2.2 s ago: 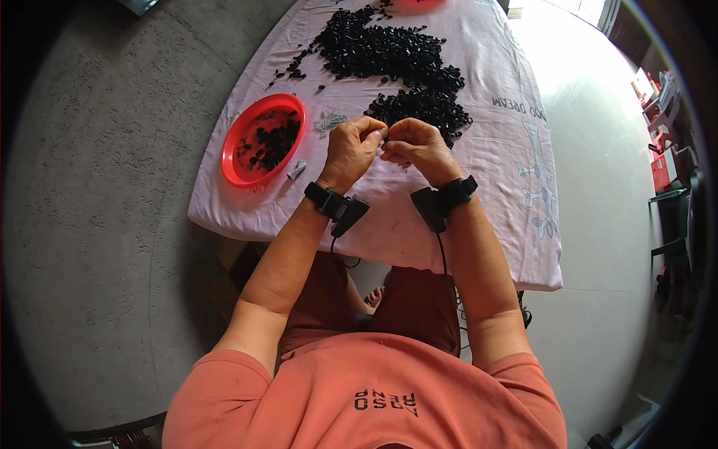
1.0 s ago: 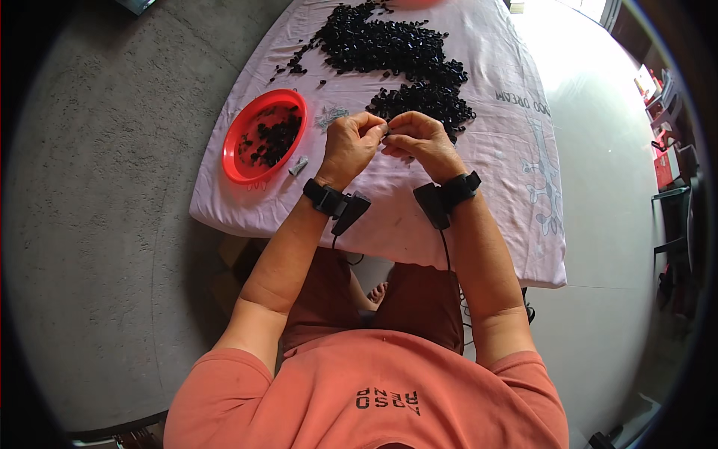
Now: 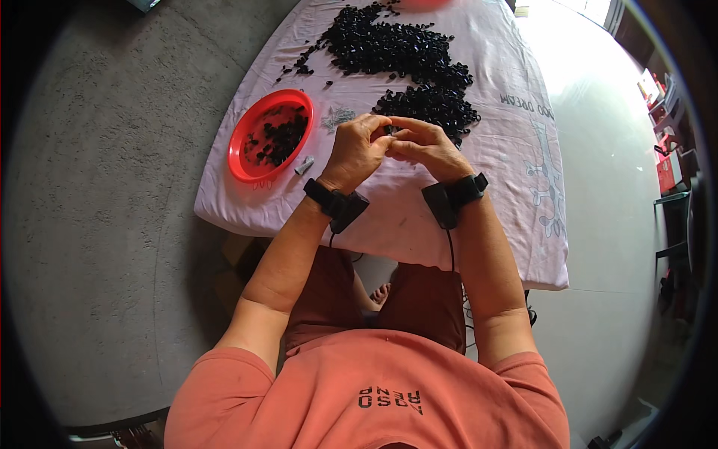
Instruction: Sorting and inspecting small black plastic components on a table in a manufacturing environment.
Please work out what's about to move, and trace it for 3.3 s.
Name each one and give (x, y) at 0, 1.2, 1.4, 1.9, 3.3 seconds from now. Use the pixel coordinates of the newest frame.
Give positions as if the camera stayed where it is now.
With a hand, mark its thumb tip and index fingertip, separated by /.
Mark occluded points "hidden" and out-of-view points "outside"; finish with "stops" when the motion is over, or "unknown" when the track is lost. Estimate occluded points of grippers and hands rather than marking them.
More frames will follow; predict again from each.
left hand: (388, 140)/(391, 122) (292, 131)/(288, 122) (327, 124)/(327, 117) (404, 143)/(411, 135) (428, 152)/(437, 143)
right hand: (394, 139)/(386, 122) (438, 107)/(433, 101) (438, 107)/(434, 100) (441, 105)/(438, 96) (497, 105)/(471, 95)

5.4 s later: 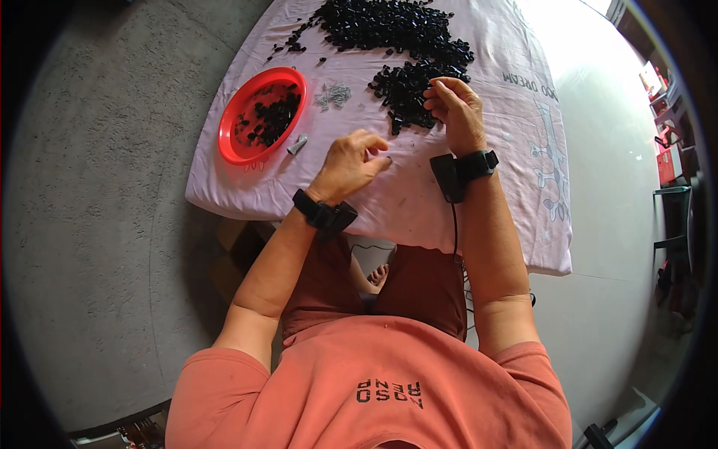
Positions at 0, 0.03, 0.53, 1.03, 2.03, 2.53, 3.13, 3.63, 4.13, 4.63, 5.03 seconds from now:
small black plastic component: (387, 158) (387, 158) (390, 134) (394, 108) (399, 107) (392, 112) stops
left hand: (381, 156)/(380, 150) (383, 159)/(383, 153) (393, 135)/(390, 133) (391, 108)/(396, 110) (356, 110)/(357, 106) (376, 105)/(379, 102) (381, 106)/(386, 102) (389, 109)/(390, 102) (382, 105)/(385, 101) stops
right hand: (438, 82)/(431, 82) (438, 82)/(431, 82) (419, 93)/(414, 95) (400, 108)/(397, 105) (405, 104)/(399, 99) (401, 111)/(393, 105) stops

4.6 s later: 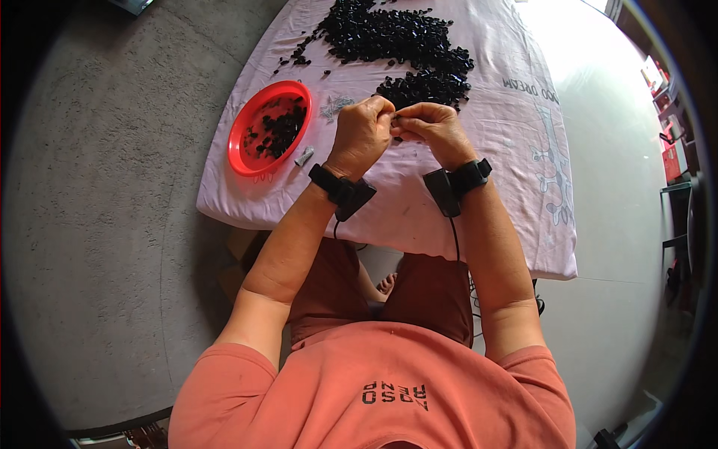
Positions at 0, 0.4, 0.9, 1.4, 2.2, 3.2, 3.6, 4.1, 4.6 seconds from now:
left hand: (387, 112)/(391, 112) (385, 113)/(390, 111) (383, 147)/(380, 143) (373, 138)/(375, 136) (374, 114)/(380, 108) (383, 116)/(387, 111) (385, 115)/(388, 113) (388, 125)/(395, 115) (391, 134)/(394, 114)

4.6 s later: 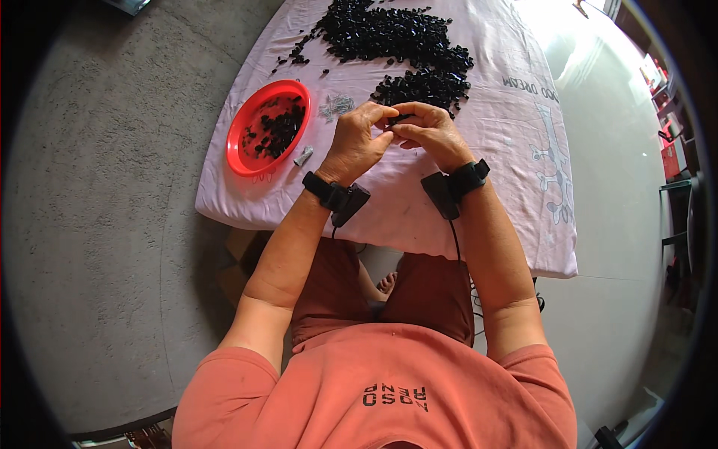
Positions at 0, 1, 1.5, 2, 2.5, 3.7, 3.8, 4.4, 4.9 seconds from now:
small black plastic component: (394, 120) (383, 120) (354, 123) hidden hidden hidden hidden hidden hidden
left hand: (390, 133)/(394, 114) (384, 127)/(388, 113) (360, 130)/(356, 117) (306, 119)/(303, 112) (395, 134)/(395, 127) (390, 128)/(387, 120) stops
right hand: (396, 127)/(388, 112) (389, 128)/(380, 113) (425, 97)/(414, 91) (430, 95)/(420, 91) (421, 100)/(413, 96) (402, 122)/(394, 117) (401, 123)/(394, 117) (401, 125)/(396, 120) (398, 126)/(395, 126)

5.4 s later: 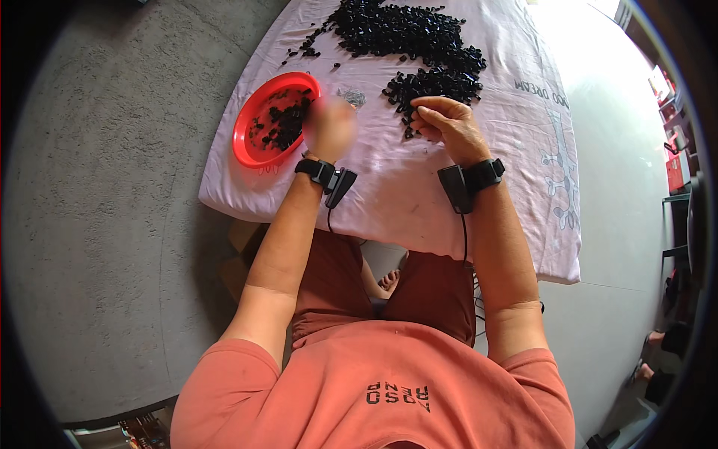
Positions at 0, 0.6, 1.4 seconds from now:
left hand: (348, 114)/(353, 109) (350, 117)/(353, 111) (366, 117)/(363, 116)

